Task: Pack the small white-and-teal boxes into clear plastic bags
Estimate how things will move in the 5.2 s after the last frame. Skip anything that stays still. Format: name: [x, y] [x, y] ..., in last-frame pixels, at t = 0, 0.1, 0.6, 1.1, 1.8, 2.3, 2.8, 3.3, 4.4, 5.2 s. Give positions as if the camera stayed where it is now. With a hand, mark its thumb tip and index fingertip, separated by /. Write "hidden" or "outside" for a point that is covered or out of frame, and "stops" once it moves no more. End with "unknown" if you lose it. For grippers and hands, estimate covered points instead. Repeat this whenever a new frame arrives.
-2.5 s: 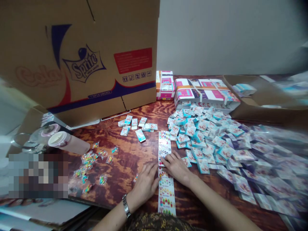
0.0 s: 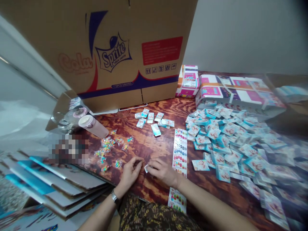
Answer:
small white-and-teal box: [156, 130] [156, 130] [156, 130] [157, 133] [165, 154] [166, 162] [167, 162] [169, 162] [172, 159] [170, 161]
colorful nail sticker strip: [147, 168] [147, 171] [146, 169] [165, 159] [172, 148] [176, 159] hidden hidden hidden hidden
small clear packet of colorful candy: [143, 167] [146, 173] [146, 170] [163, 161] hidden hidden hidden hidden hidden hidden
left hand: [141, 162]/[143, 161] [140, 162]/[142, 161] [148, 147]/[152, 143] [154, 133]/[158, 133] [163, 149]/[165, 151] [169, 152]/[168, 161] [167, 151]/[169, 159] [164, 166]/[172, 156] [167, 166]/[174, 157] [166, 166]/[170, 151]
right hand: [152, 171]/[146, 169] [152, 174]/[146, 172] [151, 170]/[149, 170] [169, 163]/[163, 160] [173, 150]/[170, 148] [175, 160]/[175, 159] [174, 161]/[173, 155] [174, 162]/[171, 157] [177, 160]/[175, 151] [176, 161]/[171, 158]

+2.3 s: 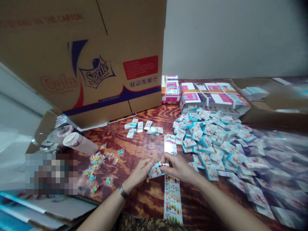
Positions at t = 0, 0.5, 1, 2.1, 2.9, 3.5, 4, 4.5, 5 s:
small white-and-teal box: [155, 171] [157, 170] [160, 170] [161, 167] [160, 169] [159, 169] [160, 170] [162, 169] [163, 168]
left hand: [156, 159]/[157, 169] [155, 159]/[159, 166] [155, 175]/[161, 164] [157, 174]/[162, 164] [157, 175]/[158, 159] [157, 175]/[159, 161] [159, 173]/[157, 158] [158, 173]/[159, 158] [160, 172]/[161, 156]
right hand: [163, 167]/[163, 166] [163, 168]/[162, 162] [163, 169]/[160, 165] [164, 166]/[162, 158] [164, 168]/[159, 165] [165, 168]/[160, 166] [166, 171]/[160, 165] [166, 171]/[165, 157] [166, 171]/[164, 159]

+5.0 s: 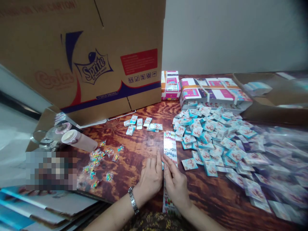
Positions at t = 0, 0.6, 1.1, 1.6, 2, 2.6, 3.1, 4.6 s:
small white-and-teal box: [162, 165] [160, 169] [201, 131] hidden hidden hidden hidden hidden
colorful nail sticker strip: [171, 155] [171, 155] [171, 155] [171, 155] [173, 174] [174, 174] [174, 188] [164, 178]
left hand: [159, 168]/[160, 153] [159, 174]/[158, 157] [167, 185]/[167, 168] [168, 194]/[171, 181] [168, 189]/[172, 177] [165, 167]/[167, 168] [168, 176]/[169, 172] [129, 167]/[129, 160]
right hand: [165, 168]/[164, 155] [164, 177]/[161, 160] [207, 134]/[215, 124] [170, 170]/[166, 151] [170, 165]/[170, 162] [179, 169]/[171, 168] [174, 174]/[169, 171] [164, 178]/[165, 180]

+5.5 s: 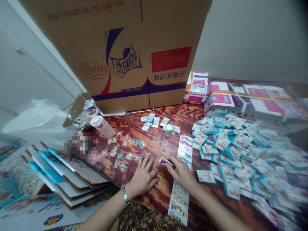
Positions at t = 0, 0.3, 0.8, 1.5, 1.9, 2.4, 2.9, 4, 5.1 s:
small white-and-teal box: [146, 126] [146, 126] [146, 126] [149, 124] [160, 135] [161, 150] [161, 161] [175, 172] [178, 170]
colorful nail sticker strip: [165, 162] [157, 158] [152, 162] [151, 162] [154, 168] [164, 175] [176, 169] [181, 169] hidden
small clear packet of colorful candy: [155, 162] [155, 160] [152, 164] [150, 163] [154, 169] [163, 176] [174, 169] hidden hidden
small white-and-teal box: [151, 117] [151, 117] [151, 117] [151, 117] [160, 129] [164, 136] stops
small white-and-teal box: [144, 119] [144, 119] [144, 119] [146, 118] [154, 131] [157, 139] stops
small white-and-teal box: [156, 122] [156, 122] [156, 122] [156, 122] [167, 130] [169, 131] stops
left hand: [157, 178]/[160, 168] [153, 176]/[155, 163] [152, 179]/[156, 168] [153, 124]/[149, 116] [164, 138]/[164, 130] [167, 156]/[161, 149] [158, 164]/[161, 151] [171, 175]/[176, 164] [174, 176]/[184, 170]
right hand: [168, 163]/[164, 162] [162, 159]/[158, 159] [155, 165]/[153, 164] [154, 163]/[154, 165] [157, 169]/[157, 170] [170, 179]/[165, 178] [178, 170]/[174, 170] [179, 172]/[180, 171] [182, 171]/[179, 159]

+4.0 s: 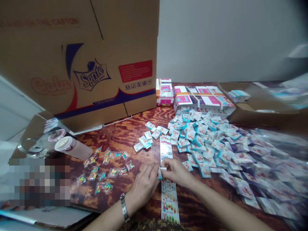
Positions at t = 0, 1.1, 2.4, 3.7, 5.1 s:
left hand: [157, 178]/[159, 165] [159, 177]/[166, 169] [157, 173]/[160, 160] [161, 175]/[159, 157] [149, 202]/[150, 187]
right hand: [163, 172]/[164, 171] [164, 170]/[161, 159] [165, 169]/[159, 166] [165, 169]/[164, 163] [192, 164]/[184, 154]

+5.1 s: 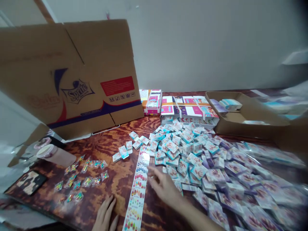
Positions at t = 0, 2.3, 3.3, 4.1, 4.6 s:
colorful nail sticker strip: [139, 184] [139, 184] [139, 184] [139, 184] [130, 190]
left hand: [113, 217]/[115, 201] [112, 222]/[118, 211] [128, 220]/[131, 201] [123, 229]/[128, 211] [118, 218]/[115, 191]

